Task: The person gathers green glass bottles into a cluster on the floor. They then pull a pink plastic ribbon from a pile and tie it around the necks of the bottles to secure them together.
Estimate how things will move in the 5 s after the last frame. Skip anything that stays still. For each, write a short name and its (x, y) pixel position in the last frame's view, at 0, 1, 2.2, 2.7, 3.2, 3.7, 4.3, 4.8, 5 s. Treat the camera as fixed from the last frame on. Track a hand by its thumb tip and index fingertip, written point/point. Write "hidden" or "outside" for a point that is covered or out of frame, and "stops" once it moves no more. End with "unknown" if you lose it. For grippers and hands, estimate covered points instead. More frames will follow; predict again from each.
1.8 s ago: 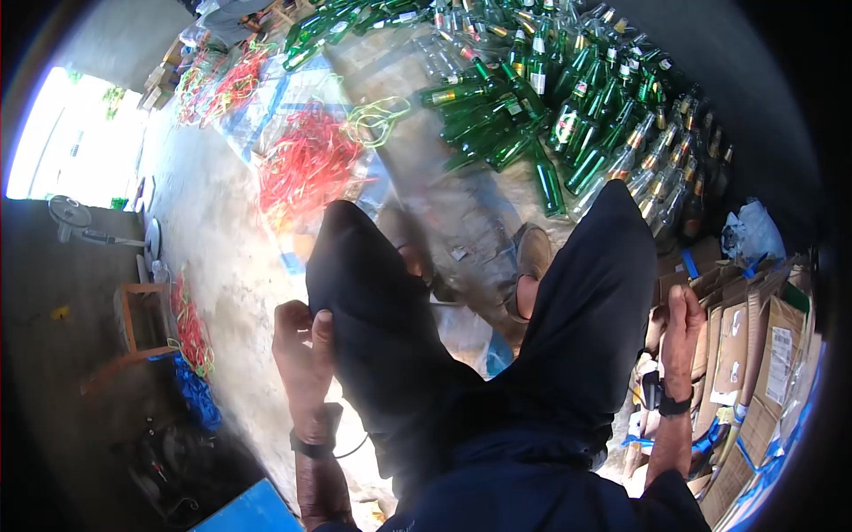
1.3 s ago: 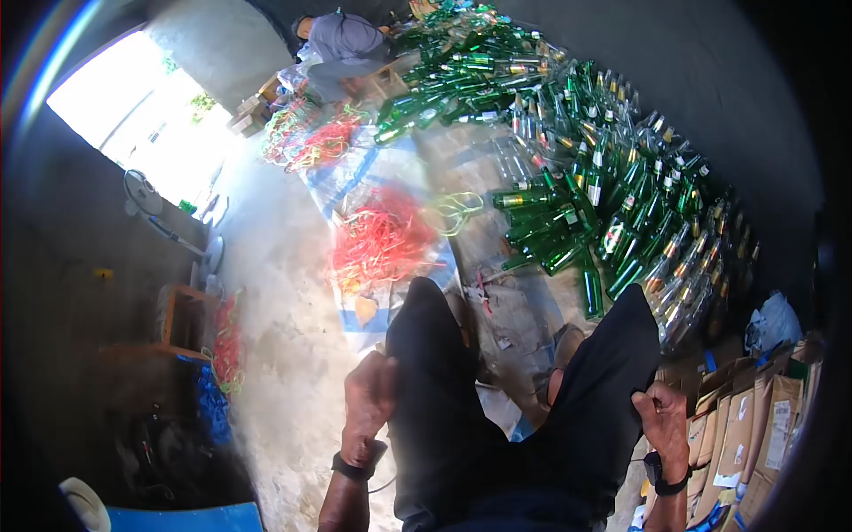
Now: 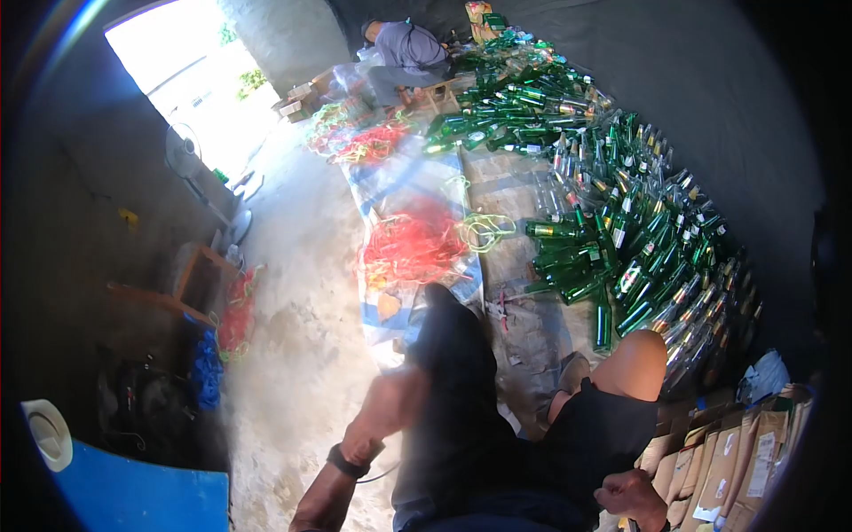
green glass bottle: (580, 289) (580, 289) (580, 289) (586, 286) (584, 290) (579, 290) (563, 273) (535, 278) (528, 277)
left hand: (423, 387)/(421, 386) (462, 388)/(453, 384) (551, 197)/(553, 209) (532, 206)/(531, 214) (533, 202)/(534, 211) (535, 208)/(534, 217) (511, 187)/(507, 200) (503, 185)/(505, 189) (504, 188)/(507, 187)
right hand: (600, 497)/(606, 496) (633, 440)/(641, 427) (619, 265)/(621, 257) (622, 271)/(621, 256) (614, 274)/(619, 259) (609, 275)/(616, 264) (581, 265)/(581, 254) (539, 276)/(545, 269) (533, 277)/(539, 271)

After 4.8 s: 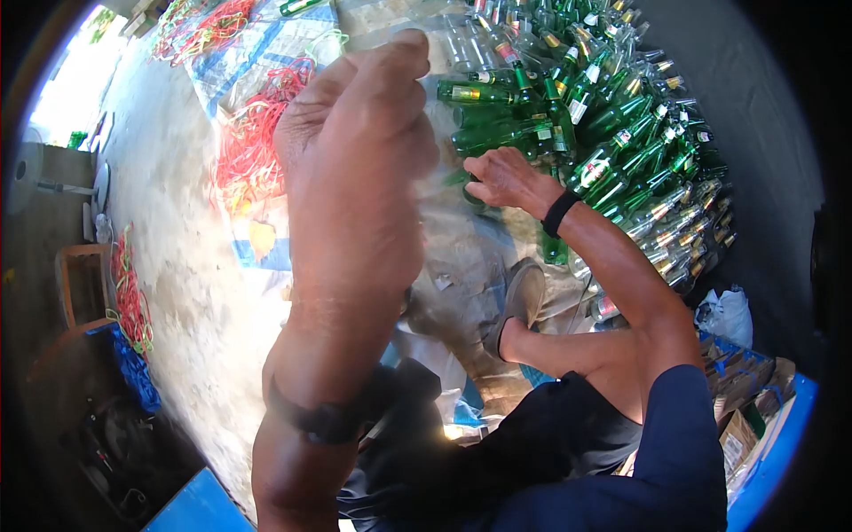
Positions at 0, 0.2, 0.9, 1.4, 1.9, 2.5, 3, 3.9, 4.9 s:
green glass bottle: (469, 190) (458, 190) (441, 199) (436, 195) (443, 198) (452, 192) stops
green glass bottle: (554, 241) (554, 241) (554, 241) (554, 241) (554, 241) (554, 241) (553, 224) (509, 186) (480, 194)
left hand: (413, 46)/(418, 57) (417, 53)/(425, 49) (448, 54)/(454, 49) (470, 59)/(468, 52) (478, 66)/(474, 54) (455, 58)/(449, 91) (498, 63)/(488, 103) (534, 66)/(541, 89) (510, 65)/(496, 93)
right hand: (474, 182)/(483, 170) (464, 185)/(473, 174) (446, 190)/(460, 182) (446, 194)/(448, 180) (457, 204)/(454, 181) (548, 188)/(550, 181) (544, 215)/(565, 195) (497, 201)/(506, 170) (469, 215)/(475, 175)

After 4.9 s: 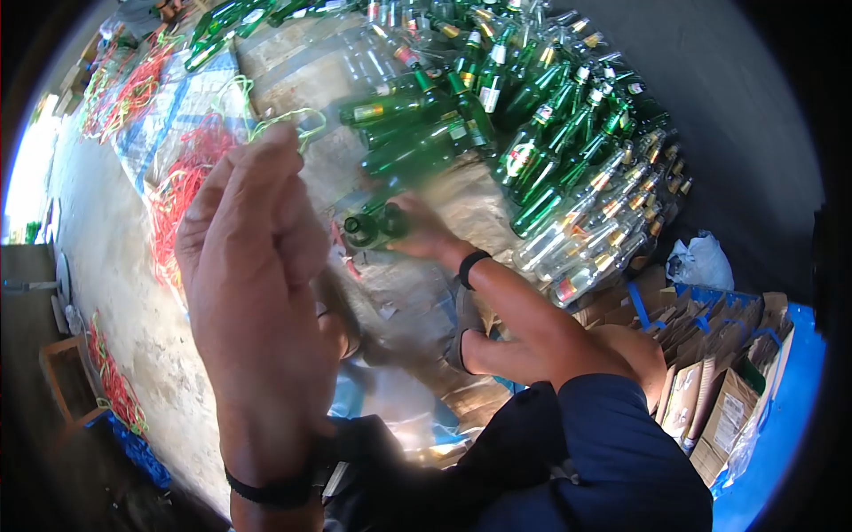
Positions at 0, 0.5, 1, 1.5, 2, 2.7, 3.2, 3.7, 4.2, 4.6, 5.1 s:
green glass bottle: (419, 170) (419, 170) (419, 170) (419, 170) (404, 180) (440, 194) (450, 210) (445, 206) (436, 217) (429, 218) (427, 218)
left hand: (280, 134)/(267, 184) (292, 127)/(280, 178) (301, 128)/(287, 189) (294, 132)/(284, 196) (275, 142)/(275, 207) unknown
right hand: (391, 242)/(386, 200) (393, 239)/(387, 205) (395, 243)/(390, 202) (424, 205)/(411, 194) (419, 183)/(409, 172) (436, 201)/(430, 179) (458, 224)/(463, 196) (436, 221)/(446, 189) (425, 232)/(428, 203) (425, 233)/(425, 205) (427, 239)/(428, 192)

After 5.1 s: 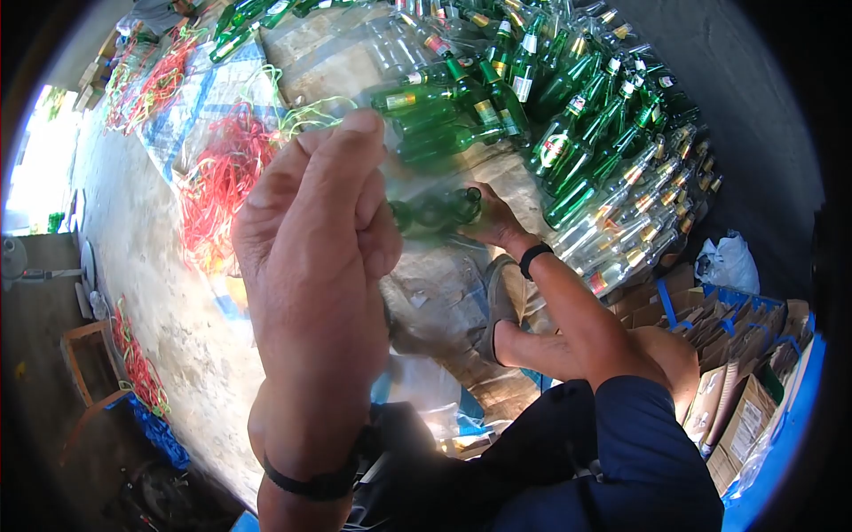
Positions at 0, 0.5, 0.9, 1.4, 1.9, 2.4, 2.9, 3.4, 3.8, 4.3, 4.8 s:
green glass bottle: (443, 142) (443, 142) (443, 142) (436, 140) (436, 144) (436, 146) (494, 184) (482, 273) (409, 275) hidden hidden
left hand: (353, 115)/(362, 160) (368, 118)/(373, 173) (328, 130)/(331, 194) (347, 129)/(355, 169) (356, 122)/(359, 191) (348, 118)/(353, 177) (307, 124)/(319, 193) (252, 155)/(277, 148) (194, 176)/(229, 175) (198, 196)/(221, 207) (219, 185)/(242, 200)
right hand: (461, 228)/(462, 180) (503, 173)/(496, 145) (497, 138)/(503, 111) (490, 130)/(502, 118) (485, 130)/(491, 129) (466, 121)/(473, 119) (510, 151)/(516, 137) (507, 240)/(505, 225) (434, 264)/(424, 252) (411, 265)/(406, 254) (414, 264)/(397, 246)

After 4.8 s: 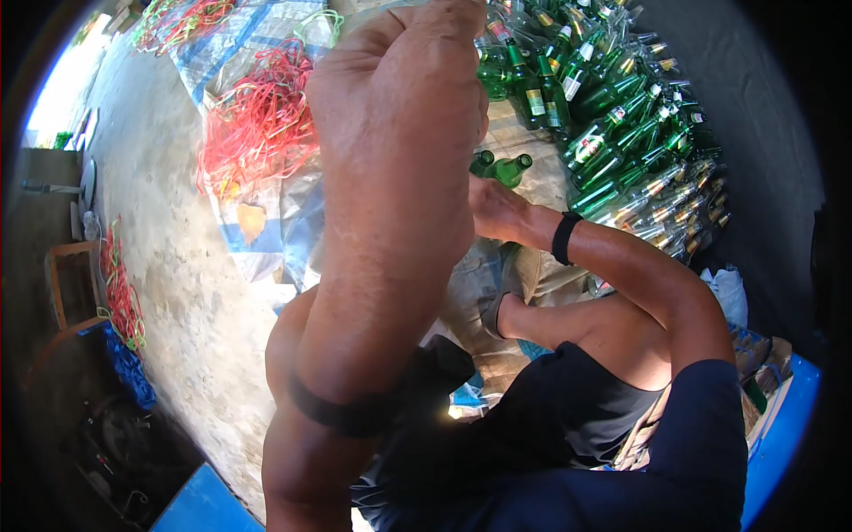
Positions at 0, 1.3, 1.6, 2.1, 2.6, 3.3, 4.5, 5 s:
green glass bottle with label: (552, 98) (552, 98) (552, 98) (551, 103) (554, 100) (583, 122) (490, 206) (487, 203)
left hand: (484, 7)/(488, 30) (466, 8)/(471, 41) (467, 8)/(482, 34) (480, 2)/(493, 9) (488, 9)/(502, 17) (476, 38)/(489, 73) (546, 44)/(553, 84) (537, 47)/(541, 91)
right hand: (457, 213)/(446, 191) (571, 105)/(577, 95) (555, 93)/(563, 79) (544, 81)/(553, 69) (549, 73)/(557, 66) (588, 123)/(596, 112) (494, 213)/(497, 192) (490, 209)/(495, 186)

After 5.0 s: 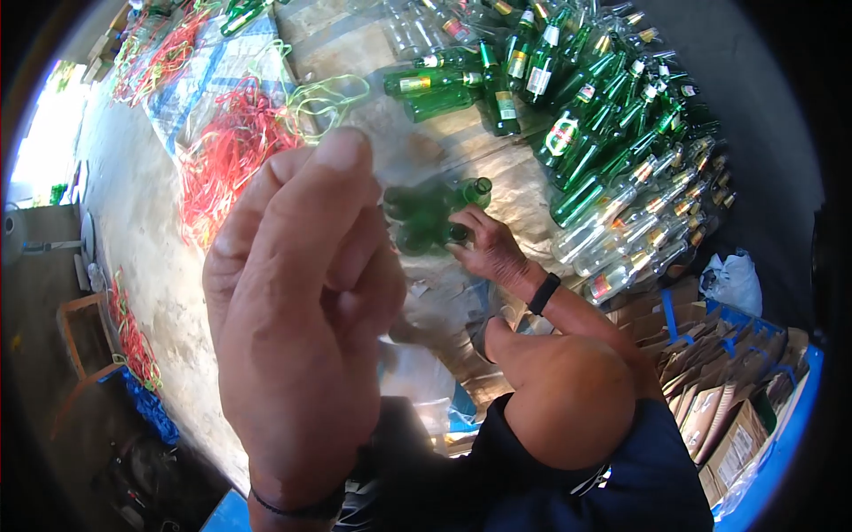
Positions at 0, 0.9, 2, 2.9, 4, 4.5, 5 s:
green glass bottle: (441, 102) (441, 102) (434, 108) (400, 121) (562, 256) (463, 318) (441, 296)
left hand: (327, 130)/(330, 217) (244, 194)/(270, 263) (246, 242)/(218, 217) (203, 253)/(196, 322) (162, 248)/(174, 299) (135, 263)/(152, 340) (143, 278)/(162, 322)
right hand: (453, 242)/(455, 217) (518, 190)/(518, 185) (457, 109)/(442, 89) (424, 119)/(408, 100) (556, 230)/(560, 247) (449, 314)/(471, 325) (422, 283)/(435, 296)

